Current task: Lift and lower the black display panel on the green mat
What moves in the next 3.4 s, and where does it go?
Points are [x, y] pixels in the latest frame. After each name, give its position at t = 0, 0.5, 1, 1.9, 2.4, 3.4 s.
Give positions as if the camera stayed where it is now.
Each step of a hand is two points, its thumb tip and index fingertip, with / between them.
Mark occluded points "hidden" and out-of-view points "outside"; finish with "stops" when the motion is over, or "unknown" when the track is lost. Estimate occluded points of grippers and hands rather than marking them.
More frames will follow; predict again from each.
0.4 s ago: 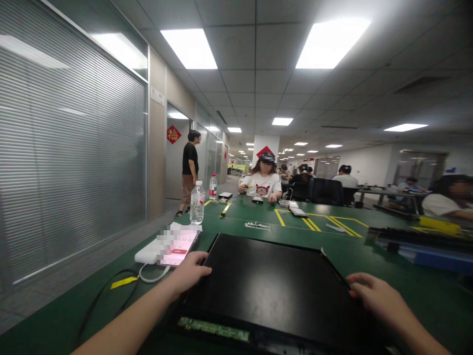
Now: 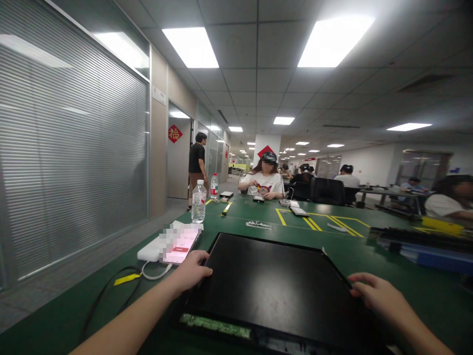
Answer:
black monitor frame with green circuit board: [256, 335] [256, 335] [256, 335] [256, 335] [253, 334] [258, 322]
left hand: [211, 273]/[214, 267] [208, 274]/[213, 267] [207, 274]/[212, 263] [200, 265]/[213, 253] [195, 266]/[212, 259] [211, 249]/[207, 241]
right hand: [354, 284]/[347, 281] [354, 285]/[346, 282] [352, 286]/[345, 283] [356, 281]/[351, 281] [356, 296]/[347, 288] [358, 297]/[348, 288]

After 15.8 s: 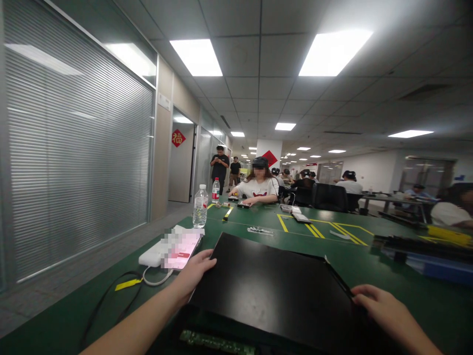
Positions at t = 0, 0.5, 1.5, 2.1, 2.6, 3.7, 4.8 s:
black monitor frame with green circuit board: [259, 350] [259, 350] [259, 350] [259, 350] [259, 350] [254, 352] [257, 336]
left hand: [220, 259]/[219, 251] [220, 271]/[215, 256] [207, 271]/[217, 271] [204, 275]/[217, 268] [204, 273]/[217, 268] [201, 272]/[212, 259] [210, 260]/[211, 245]

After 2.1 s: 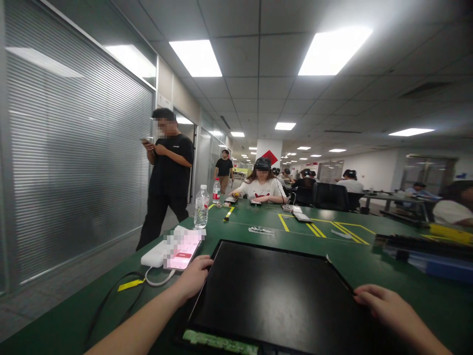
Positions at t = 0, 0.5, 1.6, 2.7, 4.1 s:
black display panel: [275, 292] [274, 291] [275, 291] [274, 282] [275, 282]
black monitor frame with green circuit board: [262, 350] [262, 350] [261, 349] [262, 334] [255, 332]
left hand: [208, 274]/[220, 267] [207, 272]/[220, 268] [204, 271]/[215, 258] [213, 259]/[214, 244] [225, 255]/[226, 255]

